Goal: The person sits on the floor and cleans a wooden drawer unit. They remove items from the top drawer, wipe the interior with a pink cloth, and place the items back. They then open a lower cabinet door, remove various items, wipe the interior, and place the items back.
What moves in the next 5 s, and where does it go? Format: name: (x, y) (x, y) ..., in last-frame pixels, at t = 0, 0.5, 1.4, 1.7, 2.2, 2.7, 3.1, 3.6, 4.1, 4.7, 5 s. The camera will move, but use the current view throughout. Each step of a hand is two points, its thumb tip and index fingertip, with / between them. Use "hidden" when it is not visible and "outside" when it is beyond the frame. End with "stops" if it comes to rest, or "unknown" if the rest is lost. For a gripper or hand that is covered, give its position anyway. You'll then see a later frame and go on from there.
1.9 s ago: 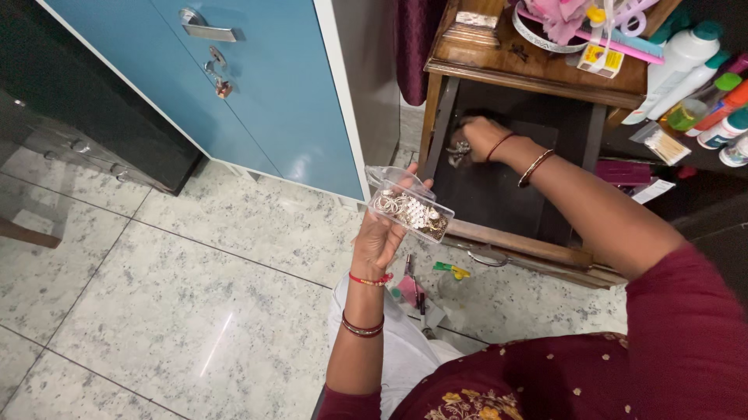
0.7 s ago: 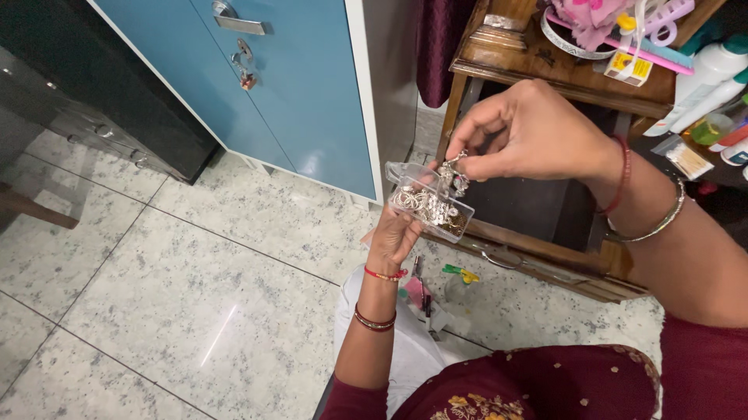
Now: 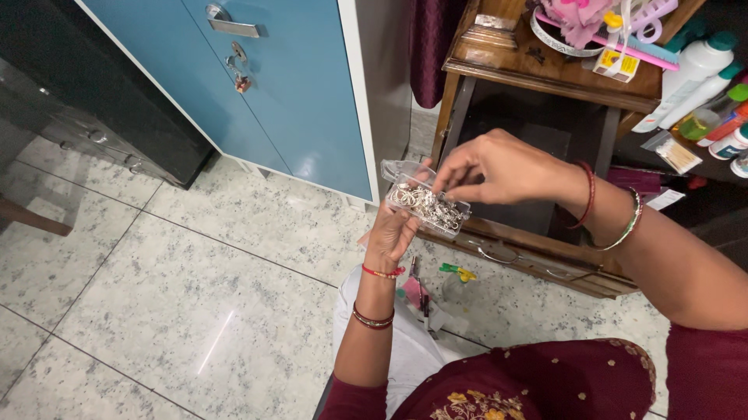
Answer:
clear plastic jewelry box: (428, 207) (423, 208) (470, 197) (444, 172) (466, 180) (492, 184) (612, 207) (651, 138) (628, 118) hidden hidden
clear plastic lid: (404, 171) (405, 174) (452, 161) (534, 112) (482, 170) (494, 172) (618, 195) (653, 134) (629, 114) hidden hidden
left hand: (408, 207)/(421, 173) (407, 212)/(421, 171) (447, 205)/(458, 165) (423, 175)/(432, 137) (460, 187)/(456, 147) (484, 184)/(483, 154) (600, 214)/(594, 173) (557, 176)/(552, 140) (539, 157)/(547, 132) (432, 162)/(441, 155) (423, 169)/(420, 147)
right hand: (452, 199)/(435, 189) (454, 224)/(434, 211) (482, 169)/(470, 153) (553, 110)/(539, 93) (495, 195)/(486, 162) (505, 218)/(505, 167) (624, 225)/(649, 180) (660, 148)/(678, 131) (632, 119)/(638, 112) (589, 158)/(589, 154) (568, 178)/(572, 174)

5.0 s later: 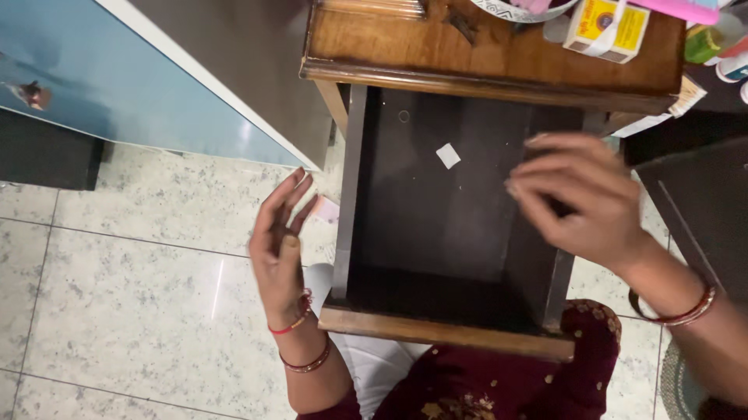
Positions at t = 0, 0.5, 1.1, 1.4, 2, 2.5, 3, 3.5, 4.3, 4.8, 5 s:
wooden drawer: (453, 216) (444, 197) (434, 265) (410, 286) (381, 320) (437, 272) (384, 271) (373, 277) (355, 276) (359, 279) (366, 269)
pink dotted cloth: (532, 5) (532, 5) (532, 5) (532, 5) (532, 5) (532, 5) (532, 5) (532, 5) (532, 5) (532, 5) (432, 122)
left hand: (293, 237)/(291, 182) (345, 192)/(353, 160) (344, 299)/(334, 232) (353, 317)/(337, 270) (305, 290)/(321, 287) (266, 302)/(286, 291) (264, 294)/(286, 288) (263, 290)/(287, 286) (313, 308)/(314, 284) (315, 322)/(292, 283) (319, 313)/(297, 276)
right hand: (511, 187)/(515, 184) (552, 198)/(534, 179) (515, 306)/(510, 259) (446, 377)/(467, 319) (396, 341)/(413, 323) (487, 316)/(464, 287) (423, 287)/(407, 277) (428, 273)/(414, 264) (356, 363)/(352, 339) (522, 51)/(583, 5) unknown

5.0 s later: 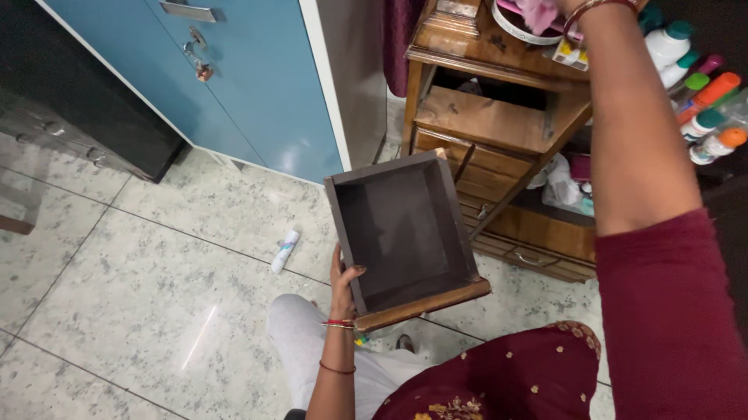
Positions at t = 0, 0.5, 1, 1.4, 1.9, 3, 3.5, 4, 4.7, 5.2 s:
wooden drawer: (403, 239) (398, 228) (390, 246) (374, 241) (394, 250) (433, 275) (446, 271) (446, 256) (443, 265) (439, 278)
pink dotted cloth: (470, 102) (376, 211) (364, 241) (356, 262) (388, 243) (411, 262) (423, 196) (459, 197) hidden hidden
left hand: (357, 269)/(341, 242) (358, 272)/(331, 232) (351, 284)/(309, 238) (339, 288)/(301, 243) (359, 302)/(304, 248) (394, 311)/(361, 242) (397, 301)/(362, 237) (408, 294)/(374, 228) (450, 322)/(436, 261) (451, 301)/(428, 250)

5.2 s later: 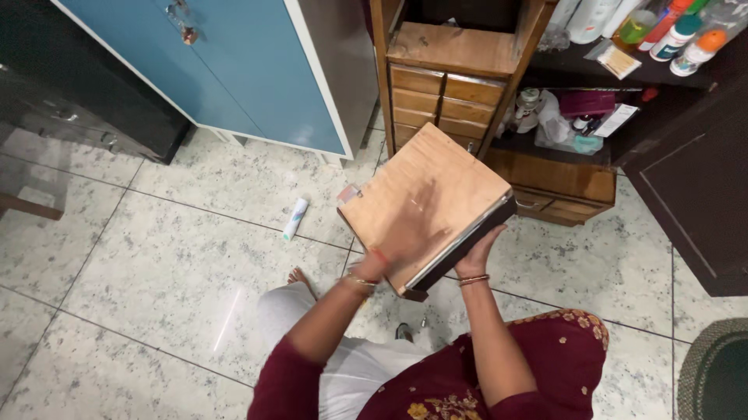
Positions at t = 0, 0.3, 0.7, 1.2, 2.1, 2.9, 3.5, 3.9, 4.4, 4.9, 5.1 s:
wooden drawer: (427, 208) (430, 207) (419, 211) (399, 211) (400, 196) (407, 196) (387, 204) (403, 226) (431, 160) (444, 102) (444, 96)
pink dotted cloth: hidden hidden hidden (394, 197) (436, 217) (378, 223) (478, 221) (471, 241) (462, 266) (480, 222) (482, 213)
left hand: (430, 211)/(404, 166) (449, 202)/(424, 159) (417, 266)/(368, 208) (368, 240)/(336, 207) (355, 240)/(335, 203) (360, 240)/(335, 196) (384, 260)/(362, 203) (392, 283)/(380, 220) (361, 178)/(360, 159) (368, 109)/(377, 109) (367, 98)/(377, 94)
right hand: (510, 228)/(487, 202) (509, 231)/(482, 207) (442, 193)/(428, 204) (407, 168)/(411, 159) (400, 225)/(405, 216) (381, 241)/(380, 234) (509, 211)/(513, 204) (451, 201)/(444, 191) (507, 220)/(489, 214) (506, 198)/(499, 170) (514, 186)/(501, 165)

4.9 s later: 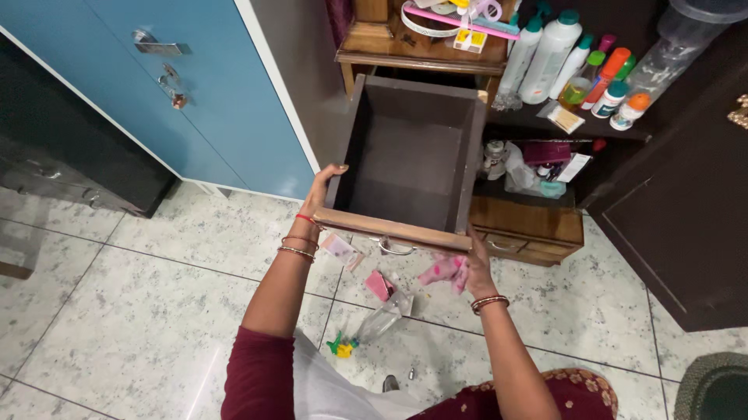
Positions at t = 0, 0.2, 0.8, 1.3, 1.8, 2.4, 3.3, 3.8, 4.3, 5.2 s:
wooden drawer: (407, 163) (406, 158) (411, 123) (400, 120) (413, 118) (412, 116) (405, 121) (397, 129) (397, 131) (410, 114)
pink dotted cloth: (446, 272) (447, 264) (453, 205) (434, 200) (443, 205) (446, 201) (438, 211) (432, 215) (433, 220) (442, 194)
left hand: (338, 170)/(347, 169) (337, 160)/(346, 156) (342, 159)/(335, 133) (339, 161)/(326, 148) (350, 152)/(344, 153) (338, 139)/(339, 152) (326, 146)/(335, 157) (311, 164)/(323, 179) (307, 181)/(322, 184) (327, 133)/(341, 138)
right hand: (467, 249)/(461, 222) (473, 237)/(462, 218) (462, 177)/(468, 161) (447, 181)/(456, 175) (462, 185)/(468, 181) (458, 183)/(466, 175) (452, 198)/(463, 196) (443, 200)/(458, 193) (442, 212)/(454, 202) (452, 179)/(467, 174)

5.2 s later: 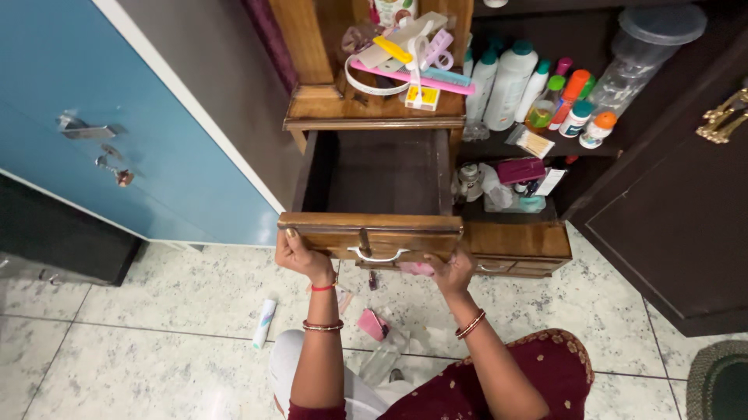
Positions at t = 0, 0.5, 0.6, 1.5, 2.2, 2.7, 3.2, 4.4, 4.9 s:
pink dotted cloth: (417, 267) (420, 268) (421, 269) (459, 272) (446, 272) (447, 309) (449, 291) (436, 241) (431, 243)
left hand: (287, 231)/(303, 229) (294, 231)/(295, 213) (295, 231)/(296, 212) (309, 192)/(317, 189) (302, 195)/(316, 194) (291, 222)/(307, 218) (294, 206)/(318, 215) (283, 189)/(292, 173) (291, 178)/(293, 168)
right hand: (426, 254)/(441, 241) (428, 251)/(441, 239) (428, 252)/(441, 239) (461, 191)/(464, 184) (457, 201)/(455, 200) (453, 233)/(441, 234) (450, 210)/(449, 202) (413, 224)/(444, 205) (406, 218)/(442, 203)

